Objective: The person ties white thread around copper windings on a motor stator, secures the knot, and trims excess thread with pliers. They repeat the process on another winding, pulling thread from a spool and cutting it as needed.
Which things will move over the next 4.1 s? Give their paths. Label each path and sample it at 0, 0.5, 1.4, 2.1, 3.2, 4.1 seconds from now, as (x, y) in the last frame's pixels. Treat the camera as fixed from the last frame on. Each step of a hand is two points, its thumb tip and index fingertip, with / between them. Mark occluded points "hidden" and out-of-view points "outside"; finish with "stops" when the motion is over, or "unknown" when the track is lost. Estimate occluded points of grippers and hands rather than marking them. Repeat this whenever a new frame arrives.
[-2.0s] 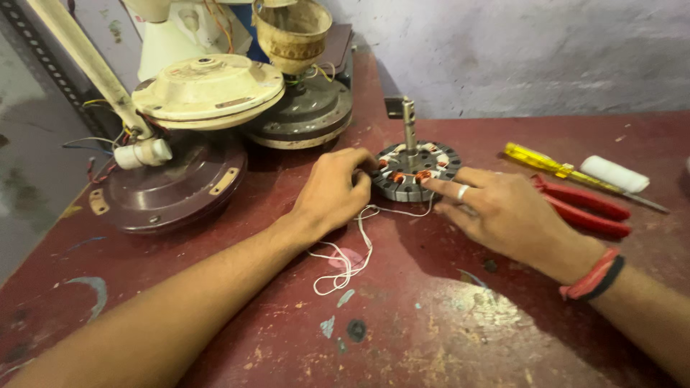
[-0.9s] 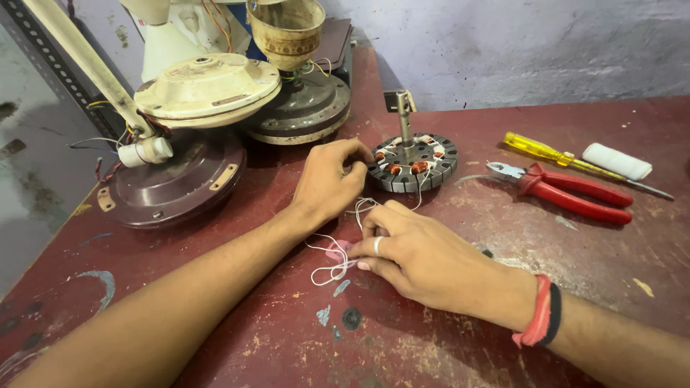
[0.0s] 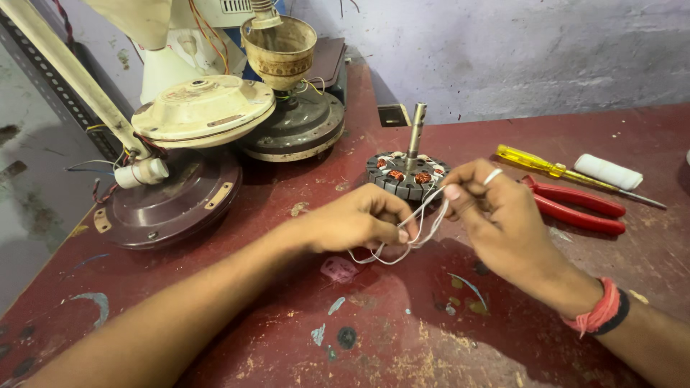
loose length of white thread: (415, 228) (443, 217) (433, 190) (386, 197) (386, 265) (400, 258)
left hand: (408, 240)/(418, 244) (352, 157)/(347, 170) (378, 200)/(373, 212) (318, 89)/(318, 110) (383, 158)/(387, 169) (344, 113)/(348, 138)
right hand: (449, 195)/(443, 194) (506, 193)/(492, 199) (563, 121)/(550, 130) (471, 209)/(454, 198) (474, 168)/(465, 189) (418, 248)/(423, 265)

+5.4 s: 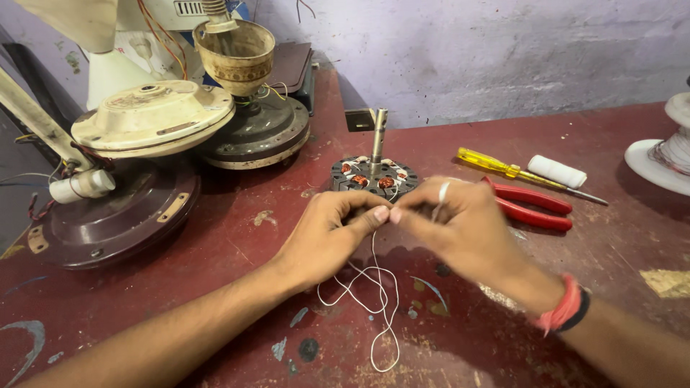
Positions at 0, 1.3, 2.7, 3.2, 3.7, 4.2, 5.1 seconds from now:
loose length of white thread: (375, 286) (383, 295) (379, 287) (390, 306) (381, 289) stops
white thread spool: (556, 171) (408, 215) (375, 183) (410, 235) (435, 265) stops
left hand: (382, 214)/(386, 217) (393, 237)/(397, 233) (380, 207)/(380, 200) (406, 259)/(414, 246) (388, 209)/(397, 212) (393, 207)/(405, 214) (391, 206)/(398, 210)
right hand: (401, 219)/(399, 215) (418, 207)/(406, 200) (480, 151)/(473, 143) (522, 126)/(515, 121) (467, 148)/(481, 130) (400, 243)/(413, 174) (404, 228)/(397, 225)

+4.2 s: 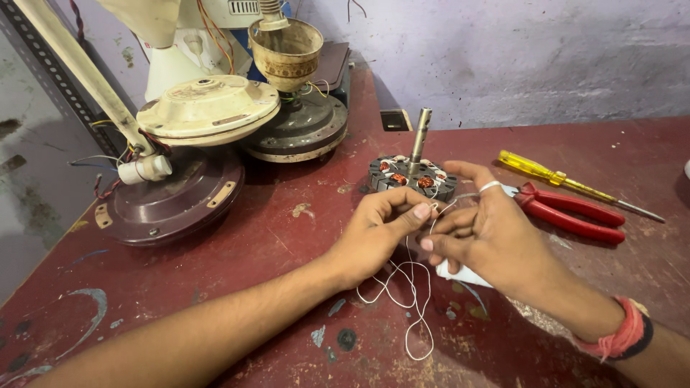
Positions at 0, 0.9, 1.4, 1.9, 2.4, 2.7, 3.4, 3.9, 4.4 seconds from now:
right hand: (429, 244)/(445, 176) (434, 230)/(426, 226) (440, 215)/(431, 214) (445, 206)/(434, 207) (440, 220)/(429, 208) (460, 195)/(451, 193) (443, 214)/(433, 209) (446, 221)/(433, 185) (444, 224)/(439, 208)

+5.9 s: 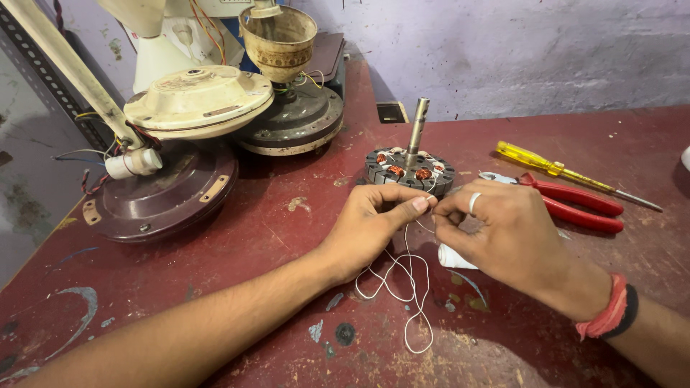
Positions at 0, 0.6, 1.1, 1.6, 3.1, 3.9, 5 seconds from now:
left hand: (423, 204)/(433, 202) (426, 220)/(430, 209) (425, 204)/(425, 199) (425, 205)/(425, 199) (422, 208)/(426, 195) (419, 195)/(422, 198) (421, 203)/(425, 197)
right hand: (438, 225)/(442, 209) (442, 224)/(442, 223) (435, 216)/(425, 200) (437, 212)/(434, 208) (433, 217)/(432, 208) (436, 209)/(438, 196) (442, 208)/(447, 201)

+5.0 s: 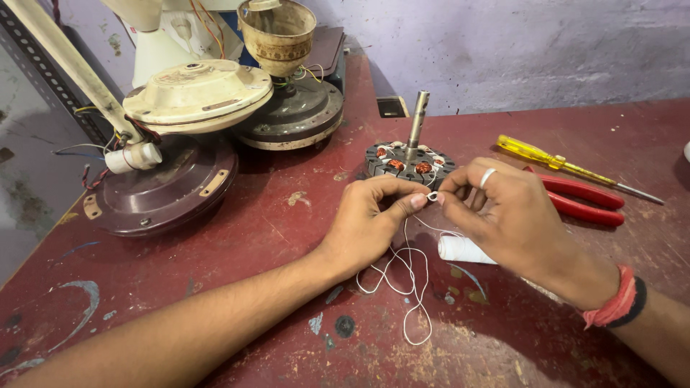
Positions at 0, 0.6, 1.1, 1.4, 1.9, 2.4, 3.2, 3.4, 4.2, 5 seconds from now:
left hand: (421, 197)/(426, 192) (412, 190)/(416, 194) (419, 194)/(426, 195) (423, 194)/(427, 194) (420, 189)/(423, 189) (420, 190)/(425, 192) (422, 193)/(427, 197) (415, 192)/(421, 196) (402, 181)/(420, 174) (408, 190)/(407, 171)
right hand: (443, 203)/(447, 196) (442, 206)/(444, 194) (430, 217)/(426, 185) (437, 208)/(438, 192) (440, 213)/(438, 184) (432, 210)/(435, 193) (450, 184)/(445, 177) (451, 191)/(443, 181) (468, 171)/(457, 171) (452, 186)/(442, 182)

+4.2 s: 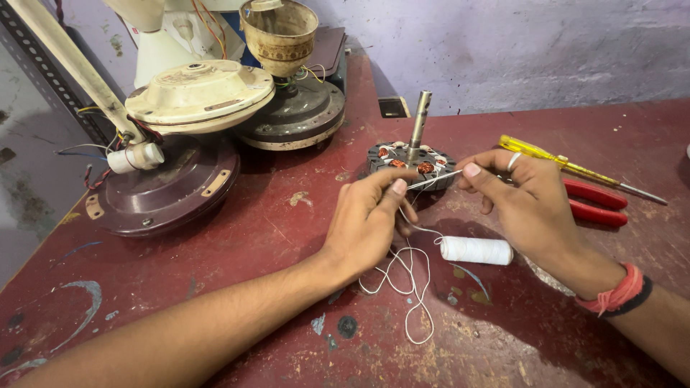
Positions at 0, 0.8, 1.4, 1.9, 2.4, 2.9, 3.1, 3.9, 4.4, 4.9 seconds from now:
loose length of white thread: (408, 274) (401, 269) (403, 279) (404, 278) (406, 277) (405, 278) (405, 276) (416, 297) (412, 277) (408, 267)
left hand: (404, 182)/(421, 175) (409, 191)/(408, 171) (432, 204)/(434, 201) (426, 202)/(424, 195) (425, 205)/(425, 197) (430, 198)/(409, 213) (425, 180)/(433, 207) (450, 196)/(443, 205) (428, 201)/(422, 188) (416, 177)/(423, 198)
right hand: (469, 171)/(458, 172) (453, 186)/(443, 182) (442, 195)/(432, 184) (434, 213)/(433, 186) (433, 212)/(433, 194) (444, 216)/(448, 202) (445, 211)/(448, 198) (443, 214)/(455, 210) (440, 207)/(449, 197) (451, 203)/(449, 190)

